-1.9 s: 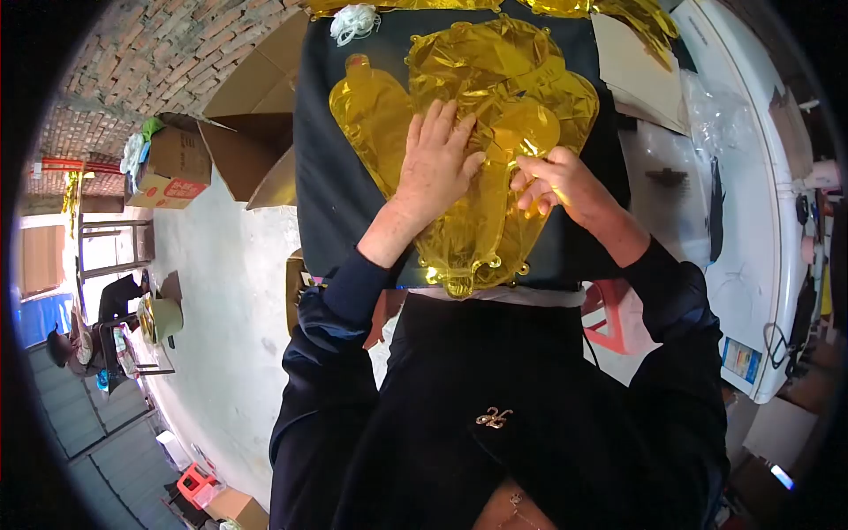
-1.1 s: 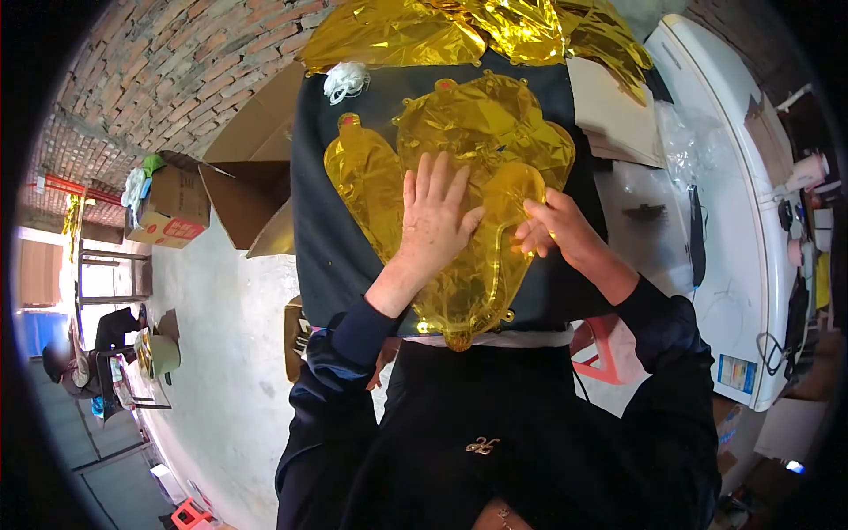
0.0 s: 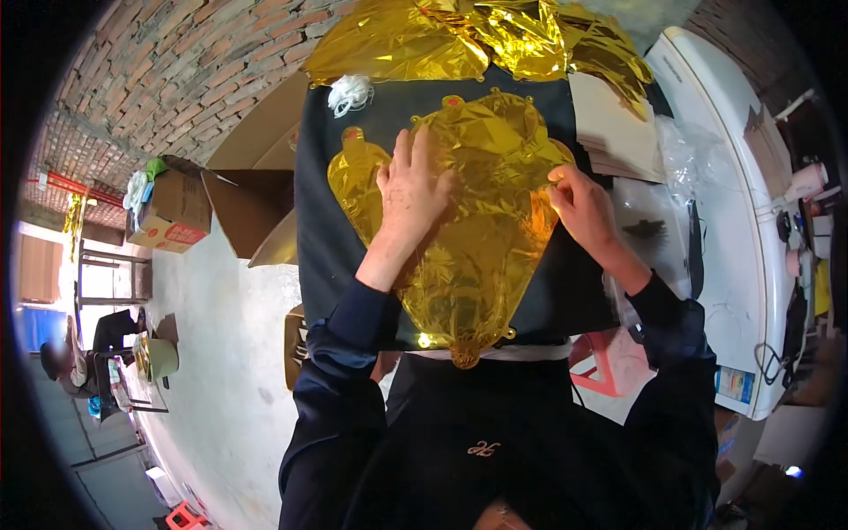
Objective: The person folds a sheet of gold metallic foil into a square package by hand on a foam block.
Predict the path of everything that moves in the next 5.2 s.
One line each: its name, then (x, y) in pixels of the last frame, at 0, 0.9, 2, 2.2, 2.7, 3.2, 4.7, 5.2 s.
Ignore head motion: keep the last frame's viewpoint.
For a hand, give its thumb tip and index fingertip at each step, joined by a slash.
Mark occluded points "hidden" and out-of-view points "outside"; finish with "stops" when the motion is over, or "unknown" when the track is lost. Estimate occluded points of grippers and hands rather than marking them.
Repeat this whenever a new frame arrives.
left hand: (448, 174)/(421, 127) (482, 196)/(469, 155) (483, 196)/(464, 164) (485, 196)/(465, 166) (479, 191)/(459, 158) (472, 161)/(472, 126) (470, 169)/(464, 135) (469, 168)/(461, 135)
right hand: (550, 190)/(556, 176) (522, 107)/(540, 99) (490, 145)/(483, 138) (489, 153)/(478, 143) (489, 160)/(476, 147) (489, 159)/(477, 148) (500, 172)/(491, 159) (467, 115)/(476, 125)

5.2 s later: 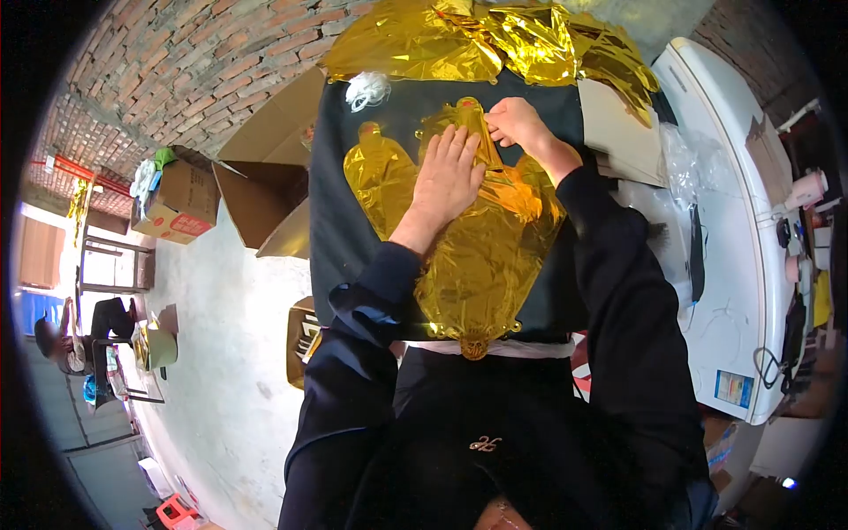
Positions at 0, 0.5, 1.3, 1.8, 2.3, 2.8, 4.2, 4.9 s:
left hand: (481, 165)/(474, 134) (476, 164)/(470, 137) (419, 134)/(419, 125) (401, 145)/(401, 135) (482, 183)/(481, 152) (488, 189)/(484, 157) (486, 117)/(484, 102) (496, 115)/(480, 111)
right hand: (480, 115)/(488, 125) (479, 121)/(488, 130) (493, 124)/(498, 133) (491, 126)/(499, 133) (489, 126)/(497, 135) (503, 126)/(509, 129) (508, 180)/(503, 169) (509, 182)/(504, 169)

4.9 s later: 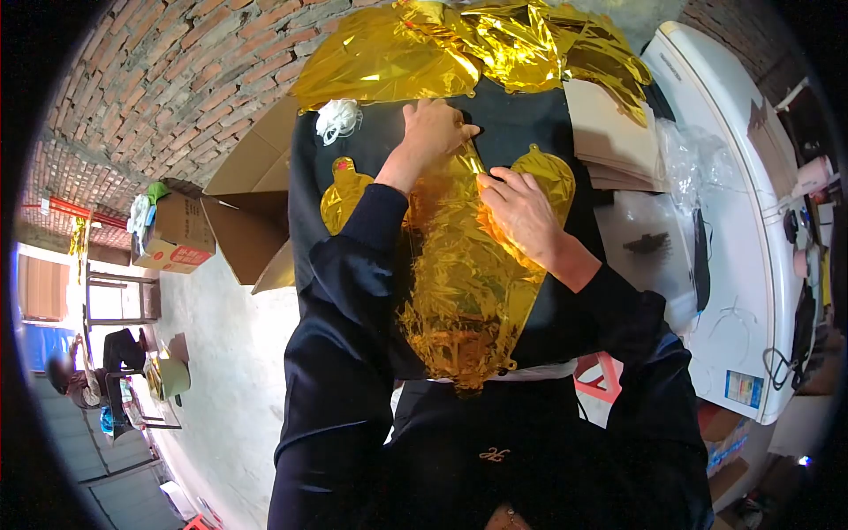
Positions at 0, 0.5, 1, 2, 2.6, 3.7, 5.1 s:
left hand: (476, 133)/(459, 129) (486, 145)/(479, 125) (470, 207)/(470, 170) (469, 204)/(469, 170) (469, 204)/(469, 169) (464, 218)/(472, 181) (464, 217)/(471, 181)
right hand: (493, 209)/(487, 195) (493, 207)/(486, 194) (491, 203)/(485, 189) outside (574, 228)/(571, 210) (522, 224)/(512, 199) (474, 244)/(481, 200)

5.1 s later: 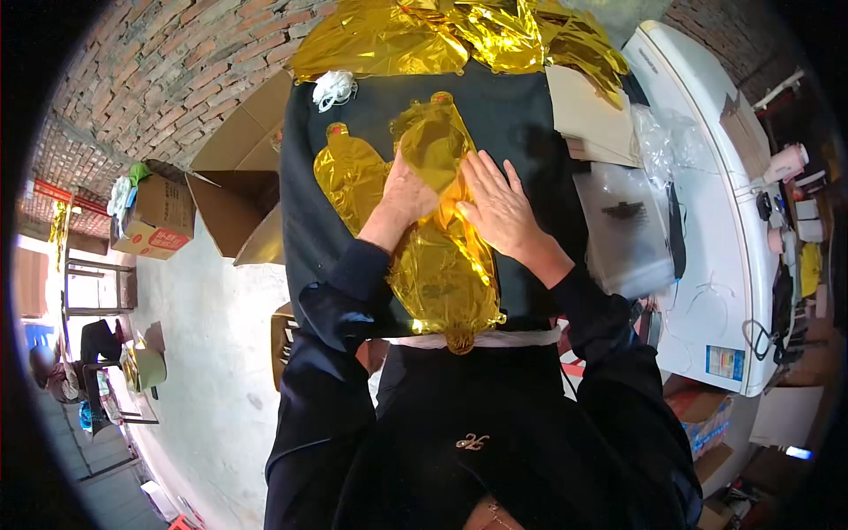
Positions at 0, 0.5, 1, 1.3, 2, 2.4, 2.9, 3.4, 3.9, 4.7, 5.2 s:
left hand: (451, 179)/(458, 147) (444, 168)/(445, 140) (434, 145)/(418, 148) (416, 157)/(403, 156) (419, 152)/(407, 123) (463, 181)/(467, 147) (458, 178)/(464, 145) (463, 181)/(464, 145) (464, 183)/(464, 146) (405, 164)/(384, 127) (337, 212)/(307, 197)
right hand: (461, 203)/(468, 162) (459, 206)/(466, 166) (458, 206)/(465, 166) (458, 208)/(463, 166) (455, 210)/(470, 164) (455, 209)/(468, 166) (465, 227)/(470, 181) (491, 336)/(480, 289) (487, 211)/(480, 187) (439, 167)/(440, 146) (425, 178)/(422, 152)

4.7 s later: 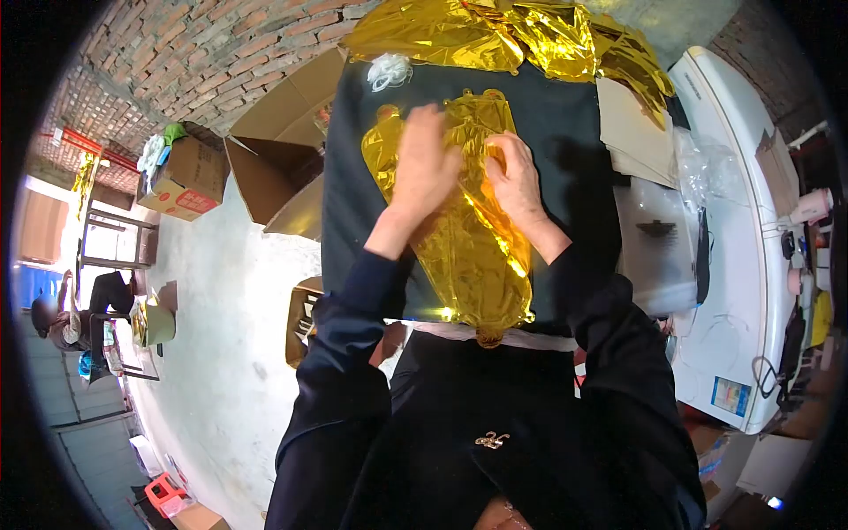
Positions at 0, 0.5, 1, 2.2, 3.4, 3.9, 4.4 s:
gold foil balloon: (470, 219) (469, 220) (476, 219) (487, 215) stops
left hand: (455, 152)/(440, 113) (382, 189)/(352, 172) (424, 184)/(388, 153) (437, 170)/(437, 139) (452, 147)/(446, 128) (476, 178)/(468, 140) (485, 227)/(486, 182)
right hand: (487, 160)/(490, 140) (472, 169)/(472, 143) (472, 169)/(474, 142) (492, 155)/(513, 122) stops

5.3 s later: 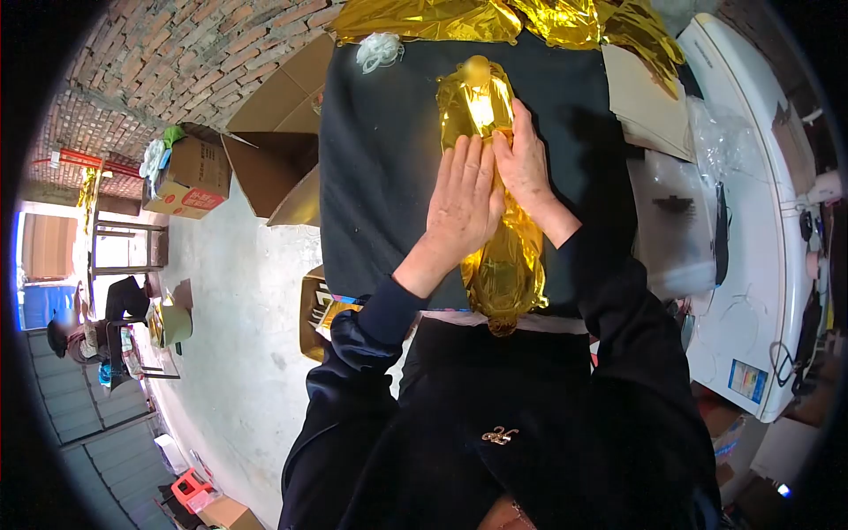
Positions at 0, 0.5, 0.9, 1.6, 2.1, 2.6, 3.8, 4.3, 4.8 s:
left hand: (499, 189)/(488, 146) (505, 194)/(496, 153) (507, 197)/(502, 157) (509, 199)/(503, 169) (508, 198)/(503, 161) (508, 198)/(508, 157) (503, 194)/(509, 159) (505, 194)/(507, 157) (502, 180)/(509, 144)
right hand: (499, 130)/(514, 98) (505, 129)/(521, 96) (510, 130)/(514, 97) (466, 151)/(452, 135) (456, 150)/(437, 124) (504, 112)/(497, 79) (501, 348)/(480, 291) (476, 334)/(456, 276) (475, 334)/(453, 278)

